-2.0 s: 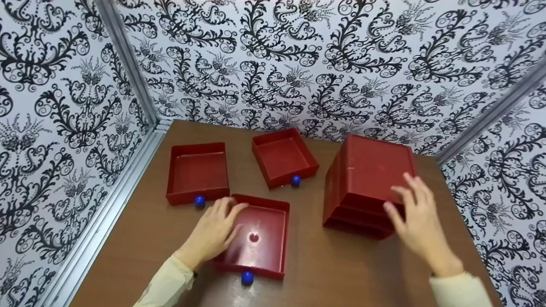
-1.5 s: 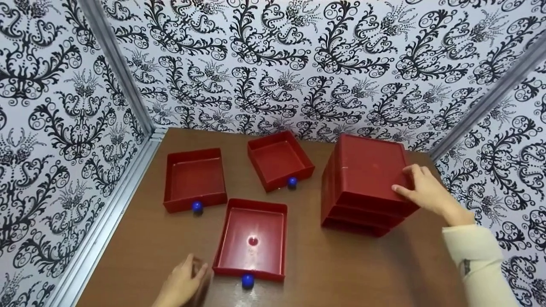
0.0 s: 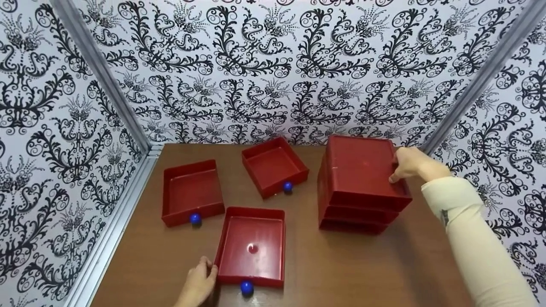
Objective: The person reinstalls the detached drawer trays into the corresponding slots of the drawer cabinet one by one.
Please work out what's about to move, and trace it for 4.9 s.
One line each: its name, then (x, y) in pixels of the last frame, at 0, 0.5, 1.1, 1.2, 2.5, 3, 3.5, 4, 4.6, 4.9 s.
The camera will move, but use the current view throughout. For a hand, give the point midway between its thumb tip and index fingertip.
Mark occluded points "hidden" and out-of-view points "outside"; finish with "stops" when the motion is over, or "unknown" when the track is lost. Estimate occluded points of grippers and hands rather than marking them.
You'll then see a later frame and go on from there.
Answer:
red drawer tray with blue knob: (252, 247) (251, 246) (253, 247) (253, 247) (299, 265) (319, 273) (329, 274) (337, 271) (340, 266) (341, 266)
left hand: (216, 270) (215, 269) (220, 267) (220, 268) (258, 275) (277, 277) (288, 275) (296, 273) (300, 269) (302, 269)

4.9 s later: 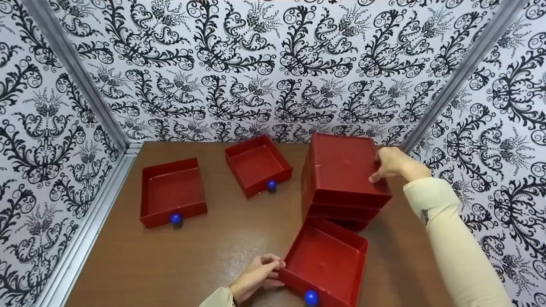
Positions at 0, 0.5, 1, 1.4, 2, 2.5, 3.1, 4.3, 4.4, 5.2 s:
red drawer tray with blue knob: (324, 263) (332, 260) (336, 256) (338, 253) (339, 247) (340, 244) (339, 242) (337, 231) (336, 230) (335, 225)
left hand: (285, 267) (295, 267) (299, 268) (303, 264) (310, 261) (311, 257) (311, 252) (310, 231) (310, 231) (308, 223)

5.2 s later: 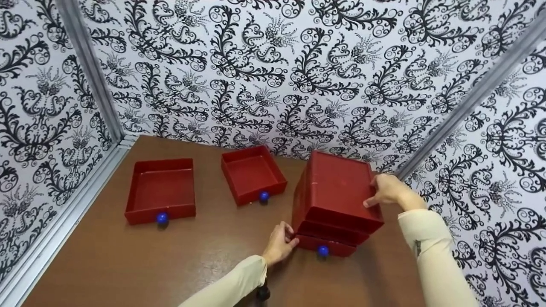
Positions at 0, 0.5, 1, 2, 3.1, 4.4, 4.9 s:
left hand: (297, 240) (297, 238) (296, 238) (242, 207) (136, 201) (127, 211) (125, 208)

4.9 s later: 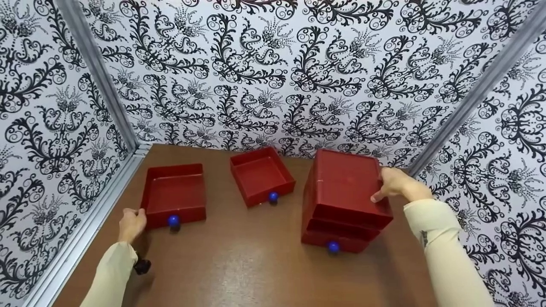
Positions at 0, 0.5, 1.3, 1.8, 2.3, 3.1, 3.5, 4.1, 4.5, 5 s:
red drawer tray with blue knob: (174, 195) (173, 195) (166, 196) (178, 200) (187, 201) (223, 224) (232, 235) (253, 252) (267, 261) (283, 267)
left hand: (140, 213) (145, 216) (136, 219) (138, 224) (149, 225) (181, 241) (190, 248) (208, 255) (220, 256) (237, 257)

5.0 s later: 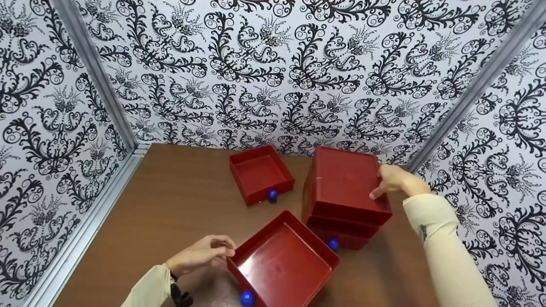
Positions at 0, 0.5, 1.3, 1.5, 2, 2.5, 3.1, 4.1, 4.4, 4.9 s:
red drawer tray with blue knob: (283, 264) (296, 270) (310, 270) (314, 269) (321, 269) (328, 267) (340, 260) (345, 246) (344, 241) (343, 237)
left hand: (237, 255) (249, 258) (263, 257) (266, 260) (275, 270) (282, 271) (299, 271) (314, 252) (313, 248) (311, 235)

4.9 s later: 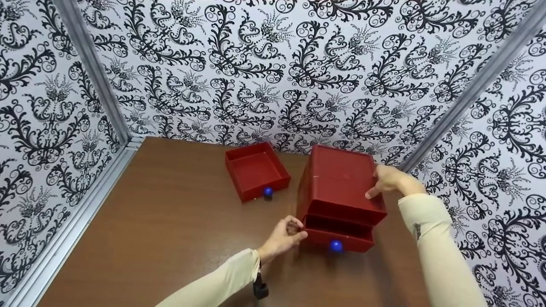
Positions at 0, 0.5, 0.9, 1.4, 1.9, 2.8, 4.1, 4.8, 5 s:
left hand: (307, 233) (306, 225) (307, 221) (307, 220) (303, 221) (261, 188) (239, 183) (233, 180) (235, 180)

